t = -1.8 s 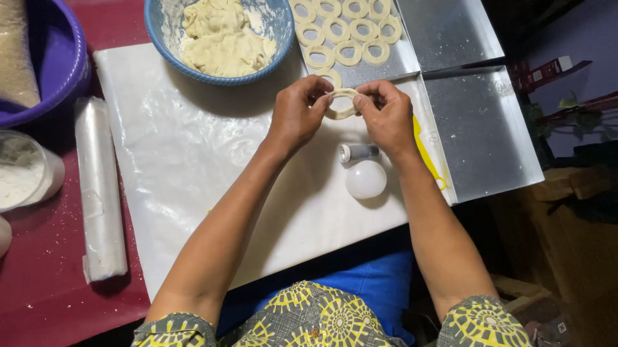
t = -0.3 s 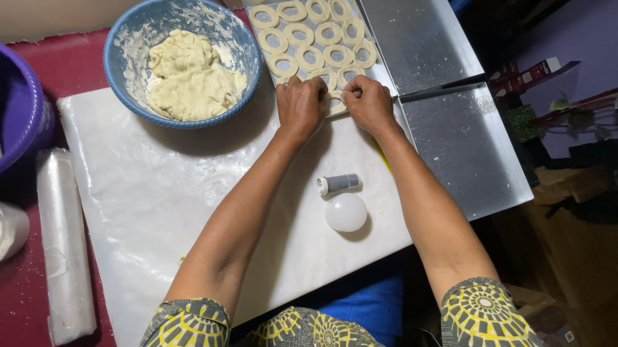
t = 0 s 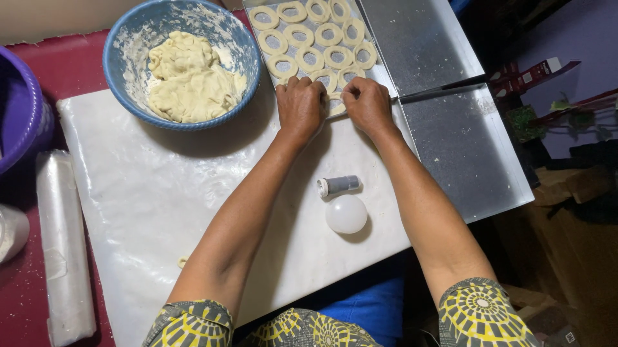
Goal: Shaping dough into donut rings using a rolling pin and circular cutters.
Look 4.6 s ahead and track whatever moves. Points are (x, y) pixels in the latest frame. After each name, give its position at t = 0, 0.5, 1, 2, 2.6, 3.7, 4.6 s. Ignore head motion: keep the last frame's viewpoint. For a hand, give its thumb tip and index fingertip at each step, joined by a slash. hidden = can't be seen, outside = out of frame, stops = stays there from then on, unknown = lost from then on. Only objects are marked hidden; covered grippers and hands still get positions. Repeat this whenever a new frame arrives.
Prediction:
dough ring: (335, 105) (334, 104) (323, 102) stops
small piece of dough: (182, 261) hidden hidden (197, 255) hidden (209, 239) (217, 83)
left hand: (321, 98)/(323, 96) (320, 112)/(322, 103) (237, 227)/(241, 215) (182, 271)/(177, 248) (193, 261)/(184, 244) (196, 244)/(199, 231) (201, 94)/(201, 83)
right hand: (344, 94)/(346, 96) (354, 88)/(350, 88) (394, 92)/(388, 89) (219, 257)/(211, 242) (209, 257)/(188, 240) (212, 255)/(199, 239) (212, 97)/(221, 87)

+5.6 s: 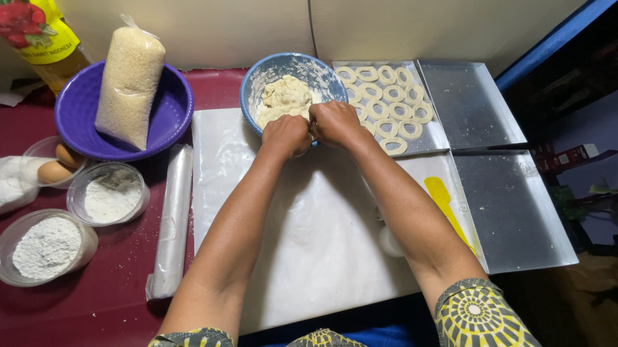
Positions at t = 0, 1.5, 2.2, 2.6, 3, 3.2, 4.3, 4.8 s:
small piece of dough: hidden hidden hidden (332, 66) (350, 131) (325, 171) hidden (305, 240)
left hand: (301, 135)/(302, 133) (306, 133)/(302, 133) (303, 131)/(301, 131) (298, 133)/(297, 130) (310, 113)/(316, 101) (311, 145)/(334, 157) (312, 226)/(319, 201) (294, 211)/(314, 213)
right hand: (316, 128)/(314, 120) (327, 126)/(325, 123) (319, 121)/(322, 113) (328, 77)/(331, 72) (354, 134)/(357, 127) (330, 175)/(337, 163) (321, 195)/(323, 170) (297, 247)/(309, 204)

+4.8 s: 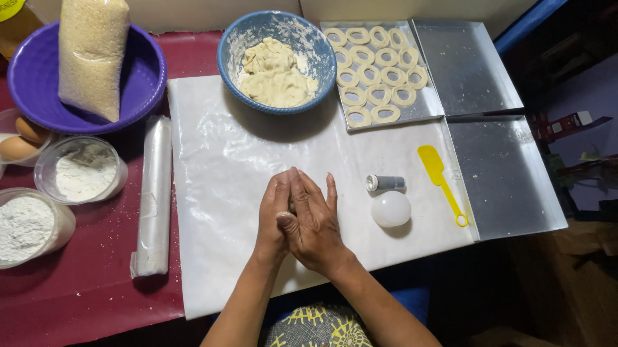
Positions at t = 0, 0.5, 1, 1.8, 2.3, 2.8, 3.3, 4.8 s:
small piece of dough: (292, 205) (281, 192) hidden hidden hidden hidden hidden hidden
left hand: (279, 177)/(300, 179) (291, 178)/(298, 191) (291, 188)/(306, 167) (248, 173)/(272, 148) (259, 185)/(279, 163) (289, 201)/(314, 184) (253, 179)/(274, 157) (248, 188)/(266, 164)
right hand: (282, 212)/(294, 169) (278, 224)/(295, 181) (286, 200)/(296, 174) (260, 218)/(276, 163) (283, 206)/(287, 166) (300, 179)/(301, 149) (271, 222)/(280, 167) (275, 231)/(274, 174)

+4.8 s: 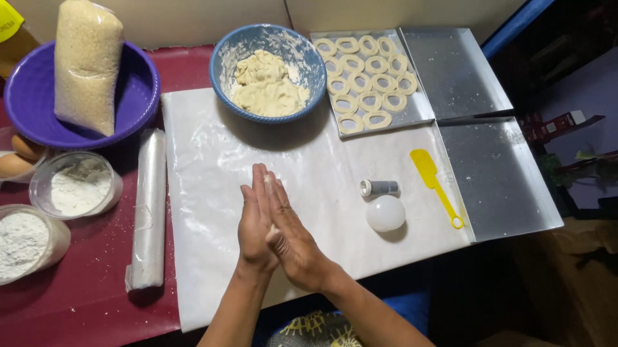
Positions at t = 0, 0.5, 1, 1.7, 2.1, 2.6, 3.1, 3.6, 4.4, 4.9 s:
left hand: (242, 189)/(262, 165) (270, 190)/(290, 169) (276, 197)/(298, 179) (278, 203)/(297, 181) (270, 194)/(285, 172) (250, 182)/(269, 164) (294, 204)/(299, 200) (298, 210)/(286, 185) (287, 209)/(284, 190) (284, 199)/(284, 198)
right hand: (268, 232)/(268, 175) (296, 169)/(291, 147) (291, 187)/(290, 150) (301, 175)/(299, 152) (291, 190)/(294, 163) (286, 227)/(286, 205) (299, 208)/(298, 195) (306, 207)/(294, 197) (308, 206)/(302, 200) (293, 214)/(294, 206)

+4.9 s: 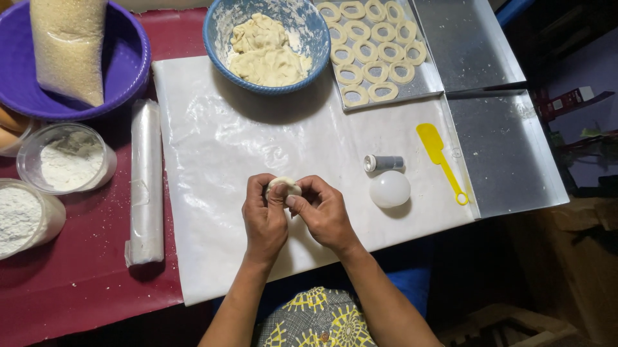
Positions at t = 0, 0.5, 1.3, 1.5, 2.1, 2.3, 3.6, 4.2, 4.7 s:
small piece of dough: (283, 188) (292, 191) (296, 184) (293, 184) (294, 180) (289, 180) (300, 186) (294, 193) (292, 181)
left hand: (280, 184)/(279, 183) (291, 181)/(291, 183) (289, 172)/(295, 182) (285, 171)/(288, 179) (277, 179)/(285, 180) (283, 176)/(282, 172) (290, 170)/(293, 171) (279, 167)/(285, 180) (281, 167)/(280, 168)
right hand: (289, 200)/(290, 191) (297, 193)/(293, 194) (303, 174)/(294, 165) (296, 173)/(290, 174) (295, 184)/(291, 183) (294, 183)/(292, 186) (299, 178)/(291, 181) (301, 188)/(295, 188) (299, 171)/(295, 160)

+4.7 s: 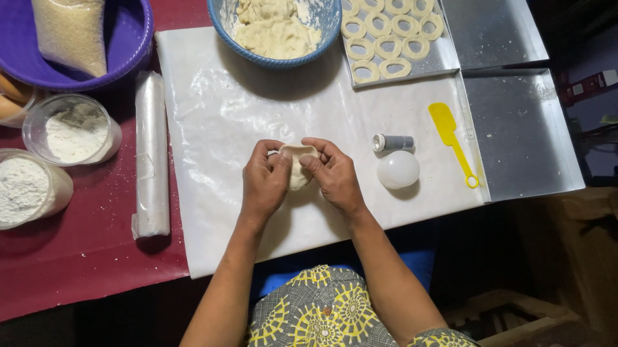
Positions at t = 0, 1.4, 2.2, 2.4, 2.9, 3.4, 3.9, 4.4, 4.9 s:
plastic-wrapped rolling pin: (151, 154) (151, 154) (151, 154) (151, 154) (151, 154) (150, 161) (220, 176) (266, 154) (274, 170)
left hand: (287, 151)/(286, 151) (288, 174)/(282, 152) (301, 180)/(282, 147) (295, 186)/(281, 149) (287, 176)/(280, 142) (170, 179)/(134, 168) (219, 198)/(206, 167) (264, 160)/(260, 136) (270, 161)/(242, 128)
right hand: (306, 155)/(301, 144) (306, 180)/(306, 175) (304, 177)/(301, 149) (304, 180)/(302, 152) (307, 205)/(304, 176) (311, 203)/(309, 176) (325, 164)/(322, 152) (288, 111)/(298, 99) (296, 149)/(314, 116)

